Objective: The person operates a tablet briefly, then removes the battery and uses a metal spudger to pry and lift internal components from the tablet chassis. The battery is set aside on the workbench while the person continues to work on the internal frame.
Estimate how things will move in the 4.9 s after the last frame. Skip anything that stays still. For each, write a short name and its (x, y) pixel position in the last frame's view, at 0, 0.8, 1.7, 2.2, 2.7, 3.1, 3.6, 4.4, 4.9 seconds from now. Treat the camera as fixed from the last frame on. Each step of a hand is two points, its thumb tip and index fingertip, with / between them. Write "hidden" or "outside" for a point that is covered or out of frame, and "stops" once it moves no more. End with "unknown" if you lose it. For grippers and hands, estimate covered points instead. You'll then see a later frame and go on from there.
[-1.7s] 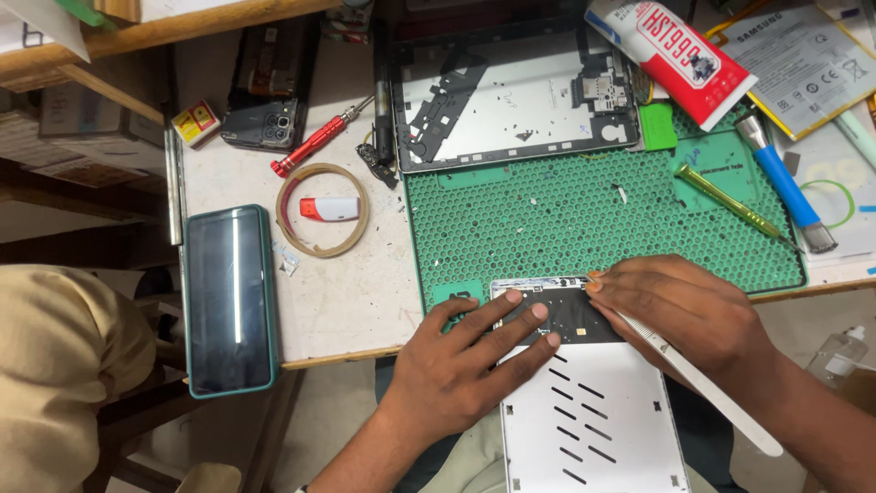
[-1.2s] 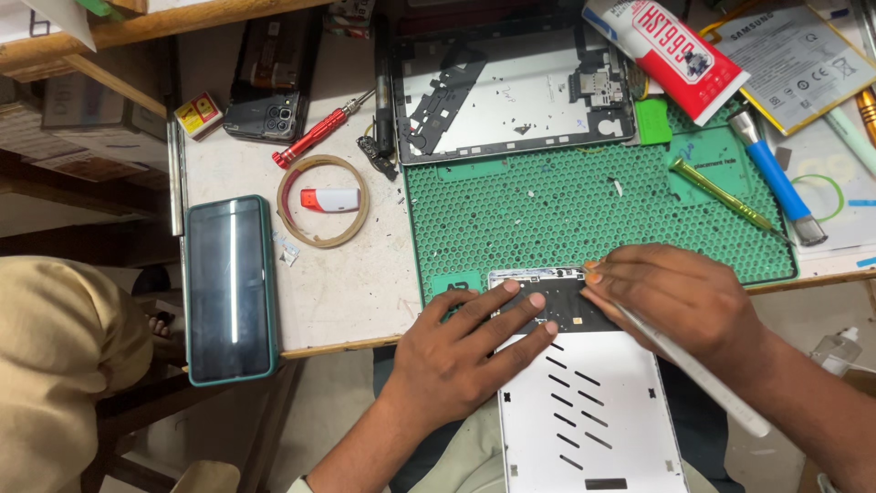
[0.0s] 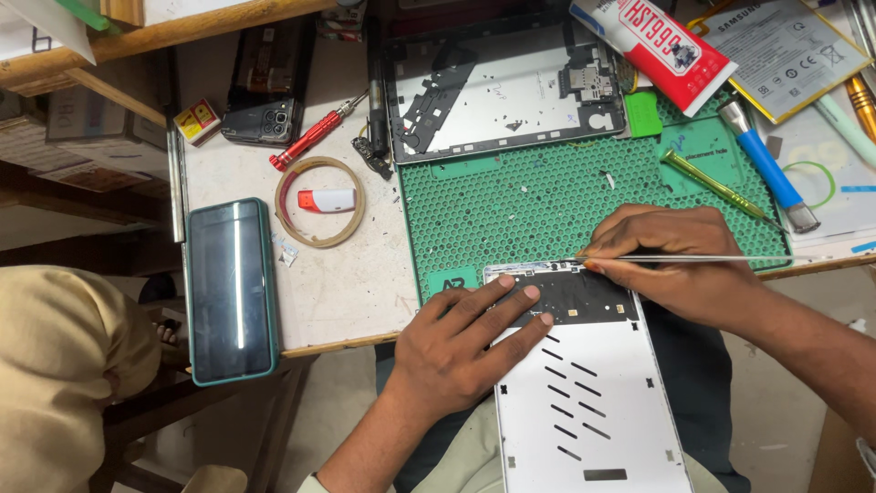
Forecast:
white tablet frame panel with black strip: (576, 385) (575, 384) (571, 325) (563, 321) (554, 309) (555, 312) (552, 318) stops
long metal tweezers: (682, 259) (726, 236) (763, 243) (744, 219) (682, 204) (660, 205) (661, 190) (651, 182) (648, 171)
left hand: (523, 332)/(544, 316) (514, 331)/(540, 312) (498, 298)/(511, 276) (475, 323)/(514, 267) (486, 268)/(500, 211) (547, 237)/(546, 222) (547, 233)/(552, 225) (542, 230)/(548, 221) (480, 215)/(477, 210)
right hand: (594, 269)/(596, 257) (617, 251)/(615, 245) (679, 247)/(683, 237) (635, 221)/(639, 218) (586, 215)/(587, 211) (580, 220)/(580, 220) (635, 184)/(595, 217) (625, 173)/(587, 211) (638, 149)/(600, 195)

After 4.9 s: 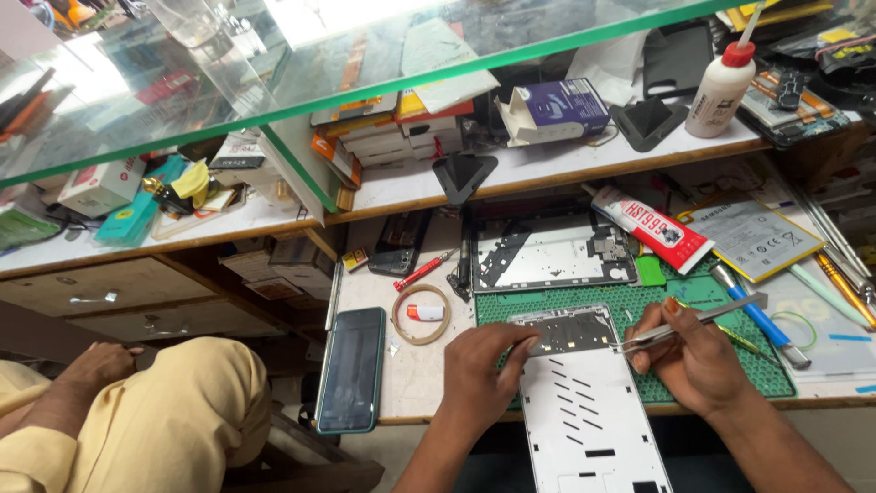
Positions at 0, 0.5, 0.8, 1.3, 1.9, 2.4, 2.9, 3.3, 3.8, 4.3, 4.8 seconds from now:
long metal tweezers: (690, 322) (698, 318) (702, 312) (708, 301) (707, 305) (651, 380) (649, 376) (638, 380) (641, 387) (638, 408) (712, 365)
left hand: (536, 340)/(533, 335) (525, 431)/(514, 435) (498, 461)/(488, 457) (467, 462)/(465, 456) (463, 441)/(449, 436) (610, 425)/(612, 421) (436, 362)/(437, 364) (149, 307)/(156, 311) (324, 320)/(326, 327) unknown
right hand: (677, 303)/(649, 340) (679, 300)/(651, 329) (683, 294)/(653, 323) (678, 287)/(654, 311) (678, 288)/(656, 302) (632, 414)/(626, 396) (619, 397)/(614, 383) (634, 400)/(618, 387) (631, 413)/(626, 410) (627, 442)/(619, 422) (664, 327)/(656, 302)

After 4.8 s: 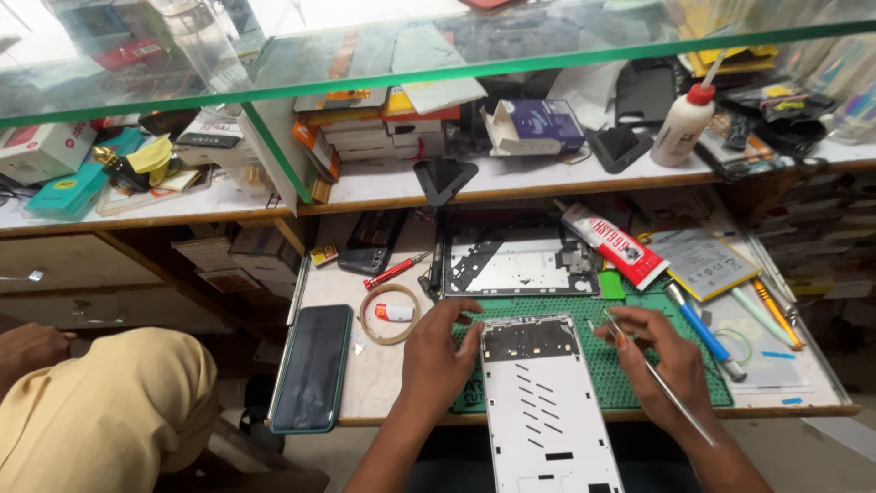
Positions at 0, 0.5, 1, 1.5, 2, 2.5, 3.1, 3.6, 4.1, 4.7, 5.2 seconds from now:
long metal tweezers: (658, 379) (627, 374) (614, 388) (607, 399) (620, 380) (623, 362) (625, 321) (638, 329) (620, 364) (609, 362) (588, 317)
left hand: (482, 329)/(476, 310) (513, 343)/(504, 316) (519, 358)/(511, 331) (517, 360)/(510, 332) (516, 358)/(510, 332) stops
right hand: (618, 341)/(611, 318) (567, 352)/(568, 324) (559, 359)/(560, 332) (559, 364)/(560, 339) (561, 349)/(562, 338) (560, 339)/(559, 332) (562, 322)/(563, 331) (568, 332)/(566, 315) (563, 348)/(556, 327) (558, 347)/(551, 327) (556, 331)/(552, 318)

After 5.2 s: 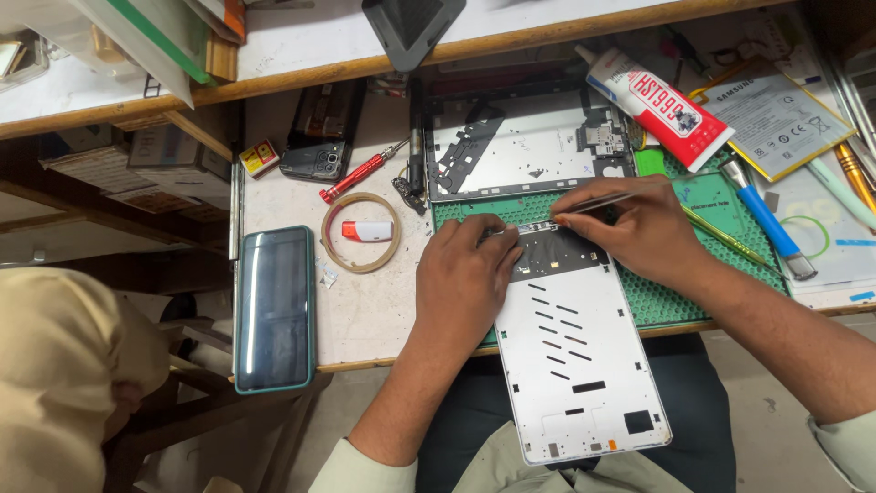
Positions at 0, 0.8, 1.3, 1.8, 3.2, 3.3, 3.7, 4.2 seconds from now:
long metal tweezers: (602, 203) (628, 218) (596, 209) (619, 253) (624, 194) (629, 189) (623, 209) (618, 224)
right hand: (563, 222)/(558, 207) (561, 230)/(558, 215) (557, 228)/(555, 211) (558, 233)/(556, 225) (555, 221)/(552, 212) (555, 217)/(551, 208) (555, 225)/(555, 212) (557, 229)/(556, 214)

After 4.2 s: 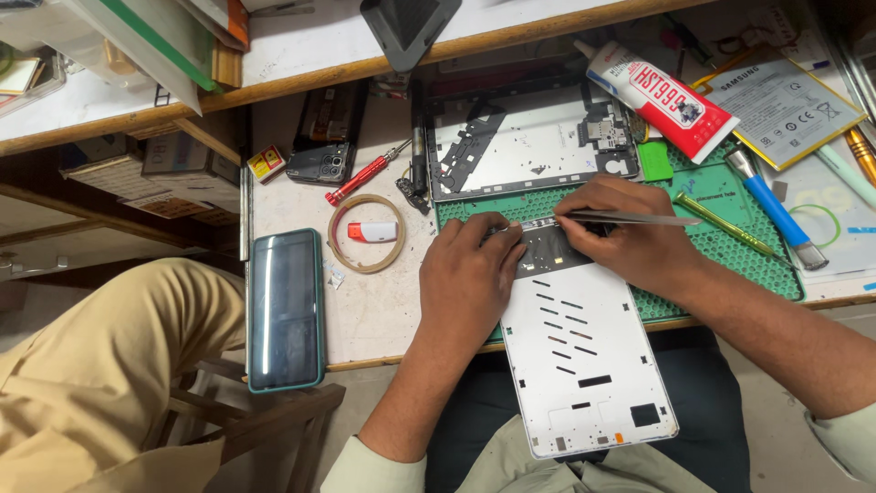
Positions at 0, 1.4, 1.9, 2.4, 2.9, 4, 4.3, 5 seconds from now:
white tablet frame panel with black strip: (576, 331) (574, 329) (573, 329) (569, 327) (561, 325) stops
long metal tweezers: (626, 218) (582, 207) (621, 171) (626, 159) (624, 151) (609, 156) stops
left hand: (520, 248)/(517, 228) (518, 248)/(517, 228) (517, 249)/(517, 229) (514, 240)/(511, 224) (526, 216)/(523, 215) (511, 227)/(510, 222) (513, 223)/(515, 213) (523, 220)/(519, 208)
right hand: (563, 224)/(562, 210) (550, 225)/(550, 210) (556, 209)/(554, 208) (558, 200)/(560, 201) (552, 193)/(558, 190) stops

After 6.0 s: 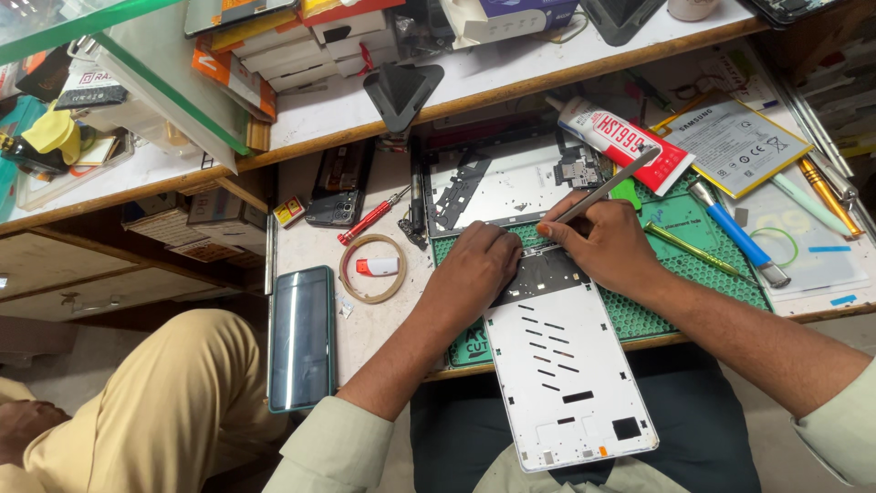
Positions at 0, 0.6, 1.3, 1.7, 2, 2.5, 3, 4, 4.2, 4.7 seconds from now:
long metal tweezers: (598, 193) (589, 203) (581, 209) (579, 209) (578, 208) (581, 204) (587, 195) (589, 190) (594, 188) (604, 185)
left hand: (517, 257)/(513, 243) (517, 257)/(512, 242) (518, 256)/(513, 241) (520, 256)/(515, 240) (520, 255)/(515, 242) (506, 247)/(508, 233) (510, 248)/(512, 238) (513, 249)/(515, 243) (508, 248)/(513, 241) (505, 244)/(507, 239)
right hand: (543, 229)/(549, 228) (539, 241)/(544, 235) (534, 247)/(539, 237) (535, 245)/(539, 238) (535, 241)/(537, 236) (536, 239)/(538, 236) (539, 235)/(544, 232) (538, 233)/(543, 232) (535, 232)/(545, 234) (541, 225)/(549, 227)

